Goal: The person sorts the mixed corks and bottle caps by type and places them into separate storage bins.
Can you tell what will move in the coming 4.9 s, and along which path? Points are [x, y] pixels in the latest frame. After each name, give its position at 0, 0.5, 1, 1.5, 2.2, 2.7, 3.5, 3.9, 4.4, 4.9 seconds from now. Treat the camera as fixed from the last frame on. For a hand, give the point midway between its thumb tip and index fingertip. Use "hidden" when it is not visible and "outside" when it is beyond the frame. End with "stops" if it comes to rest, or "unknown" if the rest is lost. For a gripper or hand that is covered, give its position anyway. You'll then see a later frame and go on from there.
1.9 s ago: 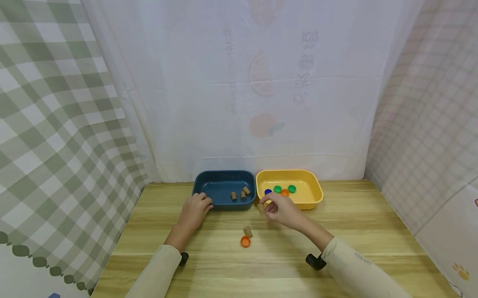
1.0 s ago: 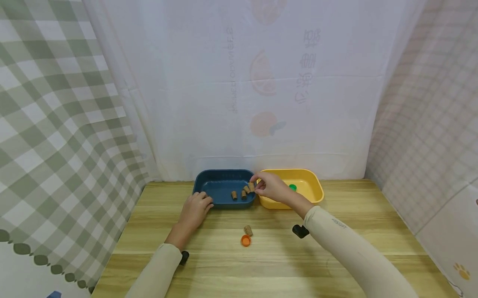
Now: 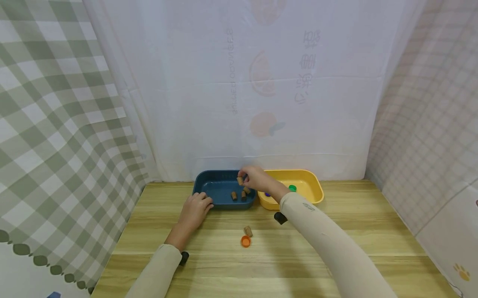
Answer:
small tan cork: [240, 180] [239, 181] [238, 194] stops
small tan cork: [248, 232] [248, 232] [248, 232] [248, 232] [248, 232] [248, 232] [248, 231] [249, 231] [249, 230] [249, 217]
right hand: [245, 182] [244, 183] [246, 184] [247, 189] [249, 205] [253, 225] [252, 234] [252, 234] [252, 233] [253, 220]

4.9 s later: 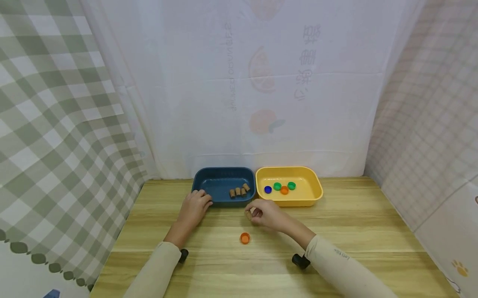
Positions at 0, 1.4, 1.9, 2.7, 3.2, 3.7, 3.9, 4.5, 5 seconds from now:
small tan cork: [249, 214] [243, 178] [243, 178] [234, 183] stops
right hand: [253, 218] [246, 179] [247, 179] [247, 180] [248, 184] [249, 194] [251, 202] [250, 235] [248, 242]

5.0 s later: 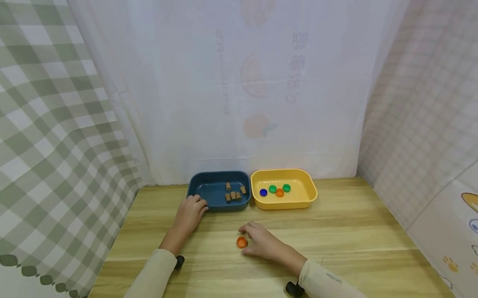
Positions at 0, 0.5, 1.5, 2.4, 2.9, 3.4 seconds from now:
orange bottle cap: [242, 243] [242, 242] [251, 232] [277, 207] [287, 189] [290, 180]
right hand: [244, 245] [245, 246] [254, 236] [282, 210] [294, 192] [296, 182]

